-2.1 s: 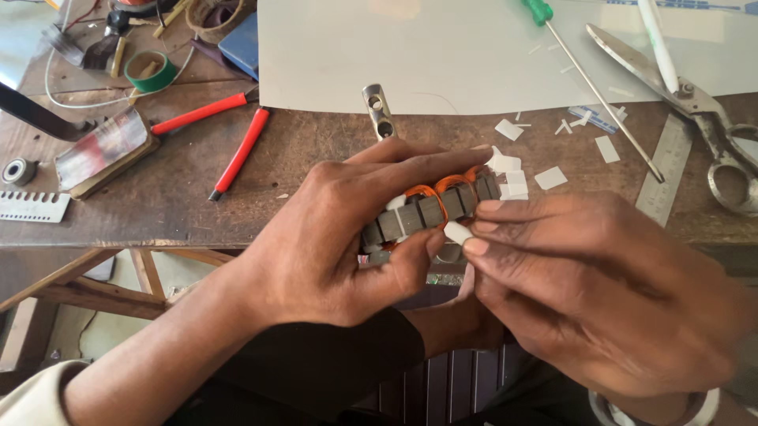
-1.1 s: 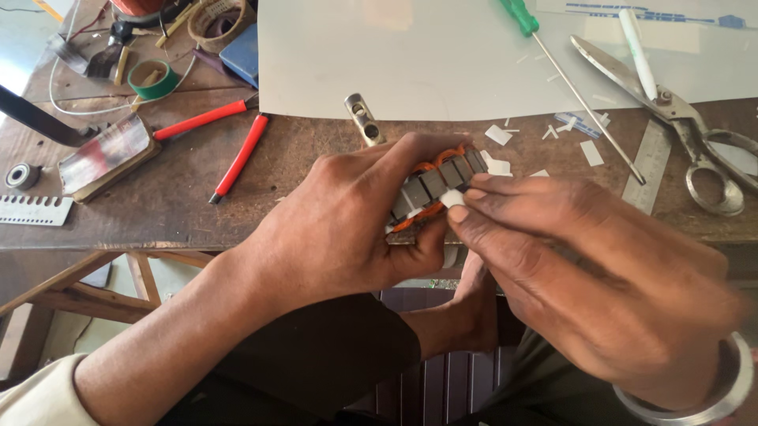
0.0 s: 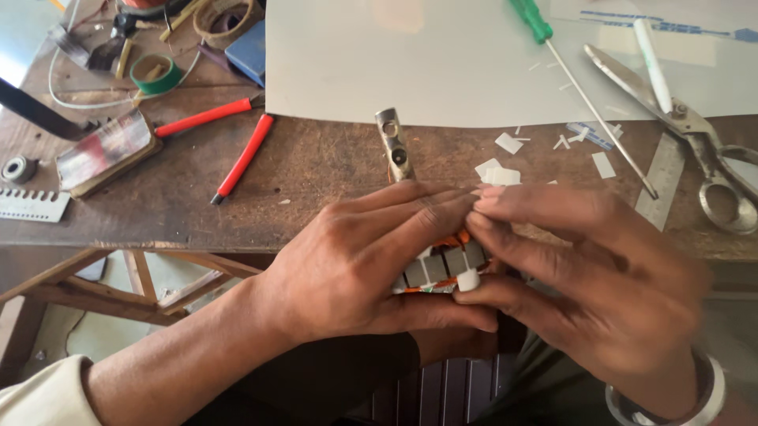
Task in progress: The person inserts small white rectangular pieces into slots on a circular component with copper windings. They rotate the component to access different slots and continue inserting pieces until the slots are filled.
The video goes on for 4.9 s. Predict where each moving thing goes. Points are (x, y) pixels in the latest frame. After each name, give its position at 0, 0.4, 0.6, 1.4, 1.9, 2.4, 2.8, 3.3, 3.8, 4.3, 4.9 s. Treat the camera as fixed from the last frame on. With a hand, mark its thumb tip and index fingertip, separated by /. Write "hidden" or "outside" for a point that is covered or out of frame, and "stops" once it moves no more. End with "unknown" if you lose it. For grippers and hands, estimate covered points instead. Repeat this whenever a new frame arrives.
stator with copper windings and shaft: (438, 260) (444, 274) (449, 283) (444, 280) (405, 181) (439, 212) (442, 207) (447, 213) (453, 218) (457, 223) (414, 216)
small white insulation piece: (468, 280) (467, 289) (469, 299) (461, 270) (380, 189) (413, 231) (418, 225) (424, 225) (427, 232) hidden hidden
small white insulation piece: (516, 192) (516, 192) (516, 192) (516, 192) (516, 192) (538, 239) (571, 191) hidden hidden hidden hidden
left hand: (482, 329)/(472, 198) (480, 332)/(477, 209) (479, 334)/(481, 216) (482, 328)/(476, 217) (425, 221)/(434, 125) (458, 242)/(475, 157) (448, 237)/(471, 88) (444, 238)/(442, 53) (443, 246)/(441, 117) (432, 237)/(427, 149) (437, 244)/(441, 156)
right hand: (471, 289)/(478, 228) (478, 286)/(488, 248) (479, 298)/(489, 264) (479, 285)/(489, 259) (521, 272)/(518, 207) (554, 259)/(548, 235) (592, 178)/(585, 159) (483, 208)/(440, 209) (477, 209)/(431, 217) (493, 219)/(422, 234) (524, 213)/(447, 231)

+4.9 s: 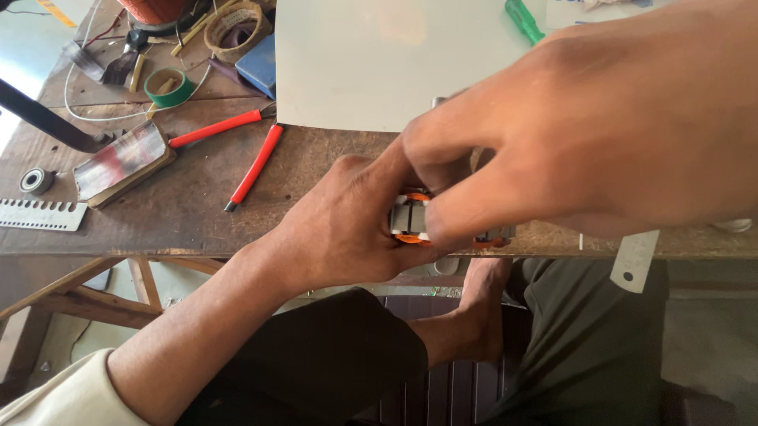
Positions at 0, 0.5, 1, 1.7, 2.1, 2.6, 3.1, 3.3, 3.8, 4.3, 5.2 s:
stator with copper windings and shaft: (420, 220) (458, 233) (449, 225) (433, 214) (440, 204) (434, 200) (438, 212) (440, 210) (466, 204) stops
small white insulation piece: hidden (422, 245) (417, 239) (419, 225) (415, 197) (401, 194) (420, 230) (416, 208) (416, 207) (415, 206) hidden
left hand: (444, 247)/(446, 162) (436, 260)/(439, 166) (441, 256)/(435, 172) (448, 245)/(464, 190) (432, 241)/(478, 168) (423, 224)/(472, 161) (420, 262)/(483, 168) (432, 251)/(486, 164) (459, 184)/(487, 168) (462, 197)/(482, 171) (450, 178)/(477, 171)
right hand: (527, 215)/(454, 234) (506, 209)/(462, 230) (482, 216)/(457, 228) (501, 255)/(462, 225) (561, 208)/(539, 204) (498, 259)/(477, 223) (483, 269)/(470, 239) (490, 265)/(480, 224) (469, 273)/(456, 239) (473, 256)/(468, 233) (459, 271)/(443, 242)

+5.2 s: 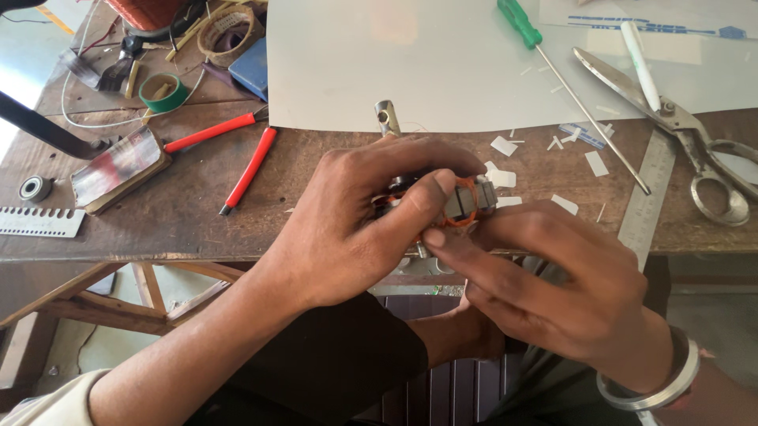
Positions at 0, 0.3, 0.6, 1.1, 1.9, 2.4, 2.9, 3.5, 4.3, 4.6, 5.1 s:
stator with copper windings and shaft: (457, 201) (462, 201) (464, 199) (461, 185) (469, 183) (471, 180) (475, 182) (467, 183) (428, 183) (426, 191) (438, 208)
small white insulation piece: hidden hidden hidden hidden hidden hidden hidden hidden (399, 207) (399, 217) (412, 233)
small white insulation piece: hidden hidden (467, 243) (539, 174) (480, 190) (482, 187) (484, 196) (481, 197) (481, 207) (481, 211) (465, 235)
left hand: (440, 176)/(469, 169) (441, 181)/(469, 167) (444, 180)/(470, 164) (448, 156)/(473, 156) (460, 155)/(473, 164) (458, 154)/(471, 159) (461, 162)/(484, 158) (466, 163)/(480, 156) (467, 204)/(476, 150) (446, 212)/(459, 154) (440, 237)/(478, 154)
right hand: (453, 270)/(435, 241) (470, 246)/(458, 230) (467, 251)/(483, 218) (530, 209)/(533, 181) (460, 219)/(481, 197) (464, 229)/(475, 205) (469, 242)/(482, 215) (460, 239)/(472, 211) (519, 192)/(518, 179) (509, 210)/(510, 204) (478, 271)/(486, 245)

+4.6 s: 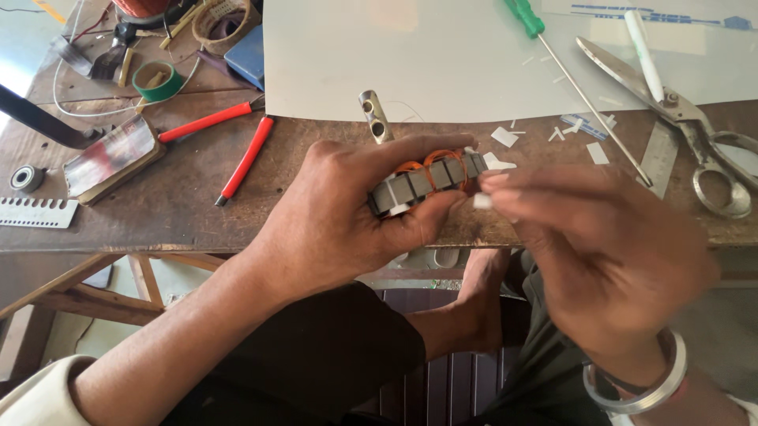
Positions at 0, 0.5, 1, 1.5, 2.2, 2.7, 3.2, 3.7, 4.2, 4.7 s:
stator with copper windings and shaft: (426, 181) (438, 198) (438, 200) (440, 197) (439, 196) (446, 178) (449, 184) (449, 178) (446, 180) (439, 176)
small white insulation piece: (398, 207) (412, 223) (411, 226) (414, 223) (425, 218) (430, 202) (436, 210) (434, 202) (431, 205) (426, 198)
small white insulation piece: (482, 201) (465, 225) (463, 227) (461, 217) (471, 211) (470, 190) (474, 193) (470, 184) (469, 192) (464, 185)
left hand: (446, 202)/(460, 143) (440, 228)/(479, 144) (443, 229)/(477, 146) (449, 229)/(480, 143) (440, 227)/(487, 138) (444, 210)/(467, 133) (458, 212)/(470, 137) (455, 211)/(464, 136) (456, 218)/(457, 137) (453, 206)/(449, 132)
right hand: (510, 200)/(512, 194) (478, 262)/(487, 235) (471, 260)/(488, 238) (466, 248)/(481, 228) (474, 256)/(485, 228) (475, 233)/(486, 192) (476, 247)/(482, 212) (480, 227)/(482, 195) (469, 214)/(474, 200) (457, 195)/(459, 178)

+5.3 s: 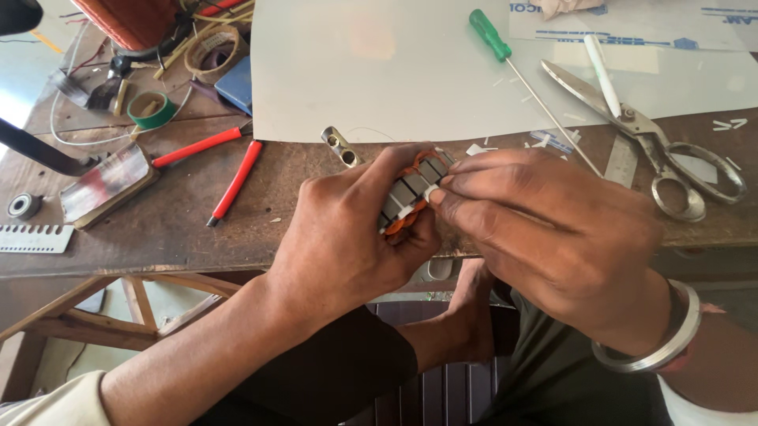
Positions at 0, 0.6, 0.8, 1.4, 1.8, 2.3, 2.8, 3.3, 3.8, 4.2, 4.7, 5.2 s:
stator with copper windings and shaft: (415, 189) (409, 187) (406, 178) (387, 198) (403, 182) (435, 236) (441, 227) (441, 226) (439, 210) (434, 221) (430, 218) (429, 217)
small white insulation piece: (405, 211) (401, 206) (404, 192) hidden hidden hidden hidden hidden hidden hidden hidden hidden
small white insulation piece: (431, 192) (425, 189) (425, 175) (393, 149) (386, 153) (440, 209) (447, 198) (448, 197) (440, 182) (430, 195) (428, 189) (430, 188)
left hand: (431, 213)/(424, 148) (426, 209)/(422, 149) (419, 207)/(409, 128) (392, 222)/(357, 138) (424, 217)/(373, 109) (459, 261)/(435, 129) (453, 253)/(432, 126) (455, 253)/(433, 117) (453, 238)/(430, 104) (441, 246)/(413, 133) (444, 244)/(417, 122) (431, 242)/(413, 129)
right hand: (445, 241)/(447, 202) (446, 221)/(442, 190) (436, 180)/(437, 175) (415, 248)/(420, 104) (466, 193)/(457, 135) (492, 238)/(489, 210) (486, 237)/(488, 212) (473, 231)/(490, 208) (462, 230)/(479, 212) (489, 237)/(505, 206) (467, 243)/(476, 221) (461, 254)/(476, 244)

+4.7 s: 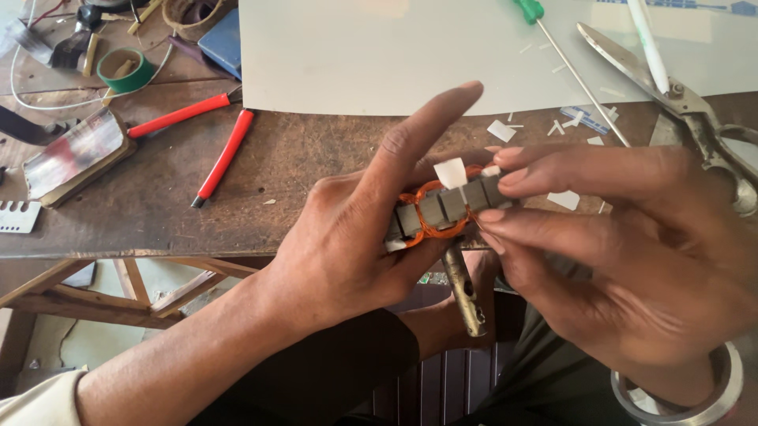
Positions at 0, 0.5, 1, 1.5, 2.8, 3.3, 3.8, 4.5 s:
stator with copper windings and shaft: (450, 207) (448, 204) (456, 210) (456, 209) (432, 192) (443, 192) (458, 214) (457, 216)
small white insulation piece: (450, 173) (450, 171) (459, 178) (469, 173) (436, 156) (440, 161) (466, 182) (467, 184)
white pen with green print: (649, 45) (649, 45) (649, 45) (649, 45) (649, 45) (655, 16) (649, 186) (624, 191)
left hand: (462, 235)/(445, 91) (446, 232)/(436, 100) (472, 244)/(460, 93) (461, 241)/(464, 80) (457, 230)/(455, 91) (445, 227)/(472, 161) (482, 250)/(504, 162) (480, 249)/(500, 167)
right hand: (493, 237)/(505, 213) (483, 248)/(502, 238) (510, 227)/(514, 205) (485, 224)/(516, 200) (512, 245)/(510, 235) (632, 40)/(654, 6) (643, 207)/(680, 197) (604, 197)/(634, 186)

